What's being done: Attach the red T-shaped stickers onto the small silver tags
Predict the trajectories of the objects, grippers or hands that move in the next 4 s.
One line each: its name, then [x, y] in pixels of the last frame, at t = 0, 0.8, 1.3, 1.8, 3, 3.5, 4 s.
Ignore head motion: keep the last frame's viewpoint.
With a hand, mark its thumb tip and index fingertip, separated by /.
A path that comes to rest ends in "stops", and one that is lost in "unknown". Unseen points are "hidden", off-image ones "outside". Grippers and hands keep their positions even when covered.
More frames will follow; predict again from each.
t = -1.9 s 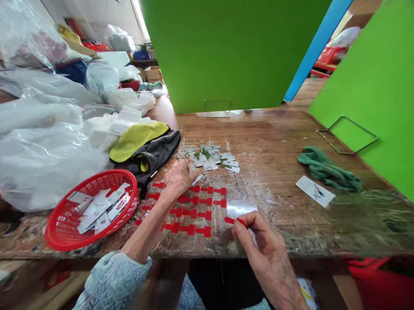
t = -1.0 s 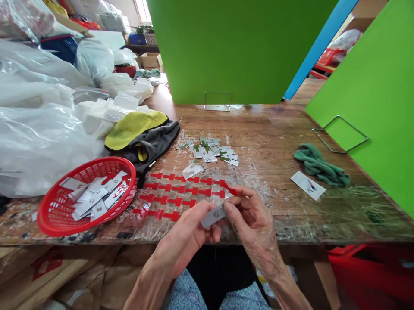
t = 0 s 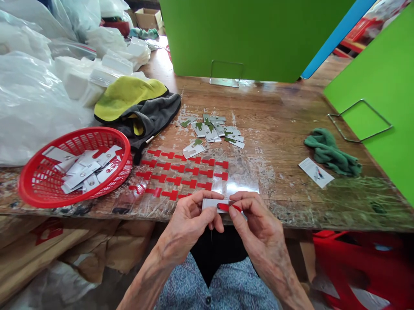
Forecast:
small silver tag: [215, 206] [213, 207] [212, 207] [212, 205] [212, 207] [209, 210] [206, 212]
red T-shaped sticker: [229, 208] [226, 209] [224, 209] [221, 207] [223, 208] [222, 212] [219, 213]
left hand: [223, 206]/[225, 199] [220, 209]/[224, 201] [220, 209]/[224, 202] [219, 205]/[219, 200] [217, 208]/[218, 204] [221, 203]/[215, 206] [217, 206]/[213, 209]
right hand: [232, 209]/[231, 217] [228, 208]/[227, 216] [227, 209]/[226, 217] [229, 211]/[220, 211] [228, 208]/[228, 216] [229, 208]/[230, 222] [225, 208]/[226, 221]

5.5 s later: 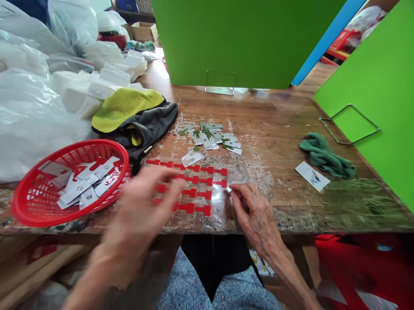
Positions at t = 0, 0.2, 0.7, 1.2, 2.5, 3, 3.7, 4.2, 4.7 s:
small silver tag: [192, 158] [192, 158] [192, 158] [192, 158] [192, 158] [198, 155] [219, 194] [219, 207] [221, 212]
red T-shaped sticker: [221, 183] hidden hidden hidden [241, 198] [232, 200] [241, 191] [237, 212] [249, 208]
left hand: [196, 188]/[198, 181] [217, 198]/[219, 179] [218, 200]/[219, 178] [218, 200]/[220, 178] [195, 171]/[196, 166] [192, 162]/[190, 160] [227, 195]/[216, 204] [229, 211]/[222, 202] [226, 212]/[219, 206]
right hand: [235, 195]/[226, 193] [230, 187]/[222, 183] [229, 182]/[226, 186] [229, 190]/[224, 198] [241, 200]/[239, 209] [234, 198]/[233, 208] [239, 196]/[238, 196] [240, 213]/[238, 223] [250, 209]/[248, 212]

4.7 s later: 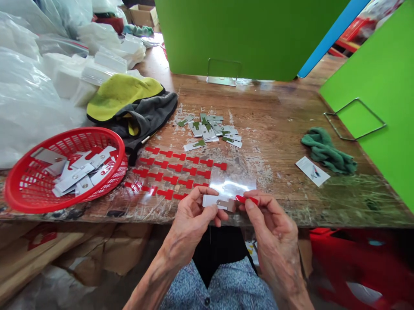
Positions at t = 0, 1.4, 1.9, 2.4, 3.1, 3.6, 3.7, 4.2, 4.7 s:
small silver tag: [218, 203] [215, 205] [216, 205] [216, 206] [214, 206] [214, 207] [213, 207] [216, 209] [211, 209]
red T-shaped sticker: [246, 200] [240, 205] [231, 209] [228, 209] [226, 209] stops
left hand: [223, 203]/[217, 197] [218, 207]/[215, 199] [224, 210]/[221, 201] [224, 210]/[221, 201] [221, 210]/[219, 202] [221, 205]/[218, 204] [220, 206]/[219, 205] [216, 210]/[220, 208] [217, 207]/[214, 205]
right hand: [248, 201]/[246, 204] [245, 205]/[244, 210] [233, 209]/[231, 217] [230, 209]/[228, 216] [228, 210]/[226, 217] [231, 213]/[222, 214] [230, 213]/[221, 213] [230, 213]/[226, 212] [230, 209]/[230, 221]

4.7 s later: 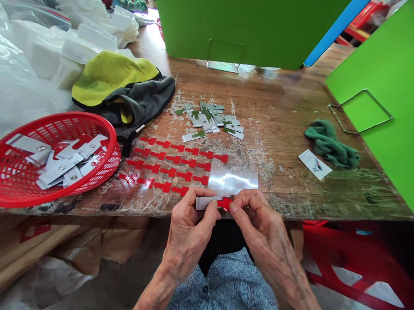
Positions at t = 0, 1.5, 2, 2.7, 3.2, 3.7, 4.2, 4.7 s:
small silver tag: [211, 202] [205, 205] [200, 204] hidden hidden hidden hidden hidden
red T-shaped sticker: [224, 203] [218, 204] [215, 204] hidden hidden hidden hidden hidden
clear sheet of red stickers: [190, 169] [190, 169] [190, 169] [188, 171] [188, 171] [187, 180] [187, 184] [189, 185]
left hand: [218, 201]/[214, 199] [214, 201]/[209, 202] [205, 196]/[197, 195] [213, 176]/[214, 160] [214, 178]/[215, 158] [221, 150]/[219, 156] [220, 151]/[224, 154] [232, 158]/[221, 163]
right hand: [231, 203]/[231, 215] [217, 197]/[219, 205] [230, 190]/[225, 205] [229, 162]/[223, 160] [229, 158]/[224, 160] [230, 159]/[222, 165] [228, 163]/[222, 154] [232, 164]/[229, 154]

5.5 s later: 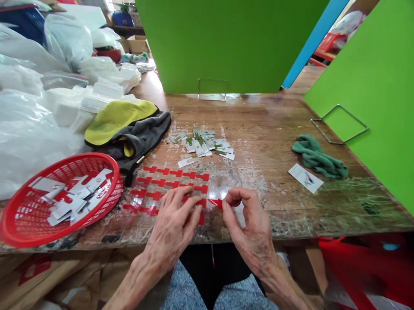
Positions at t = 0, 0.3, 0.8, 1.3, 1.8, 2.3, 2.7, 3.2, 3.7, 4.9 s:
small silver tag: [188, 161] [188, 161] [188, 161] [188, 161] [189, 159] [190, 158] [197, 186] [208, 220] [208, 225] [206, 227]
red T-shaped sticker: [217, 203] [208, 209] [203, 216] [202, 219] [231, 198] [243, 201] [245, 204] [223, 225] [219, 229] [215, 230]
left hand: [198, 203]/[203, 203] [208, 210]/[202, 219] [205, 216]/[197, 227] [201, 218]/[192, 231] [196, 164]/[197, 174] [186, 163]/[186, 161] [207, 181]/[200, 185] [216, 222]/[211, 216] [218, 231]/[214, 222] [212, 232]/[213, 223]
right hand: [228, 203]/[227, 197] [222, 207]/[220, 204] [219, 214]/[219, 202] [203, 221]/[203, 219] [239, 203]/[235, 208] [241, 201]/[238, 208] [244, 204]/[243, 214] [228, 224]/[226, 235] [224, 227]/[223, 236] [221, 230]/[222, 239]

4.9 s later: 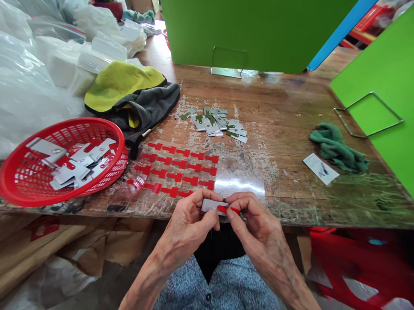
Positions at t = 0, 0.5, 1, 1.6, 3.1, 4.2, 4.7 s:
small silver tag: [215, 206] [214, 206] [211, 206] [217, 209] [206, 217] [203, 221] [202, 219]
red T-shaped sticker: [228, 209] [227, 209] [224, 208] [230, 209] [221, 219] stops
left hand: [223, 212]/[222, 203] [223, 213]/[222, 205] [221, 205]/[219, 205] [219, 209]/[226, 210] [214, 215]/[214, 218] [213, 215]/[211, 221] [209, 214]/[207, 217]
right hand: [230, 210]/[231, 219] [230, 211]/[229, 220] [229, 209]/[225, 216] [233, 210]/[231, 210] [229, 213]/[228, 227] [223, 215]/[224, 225] [235, 205]/[228, 208]

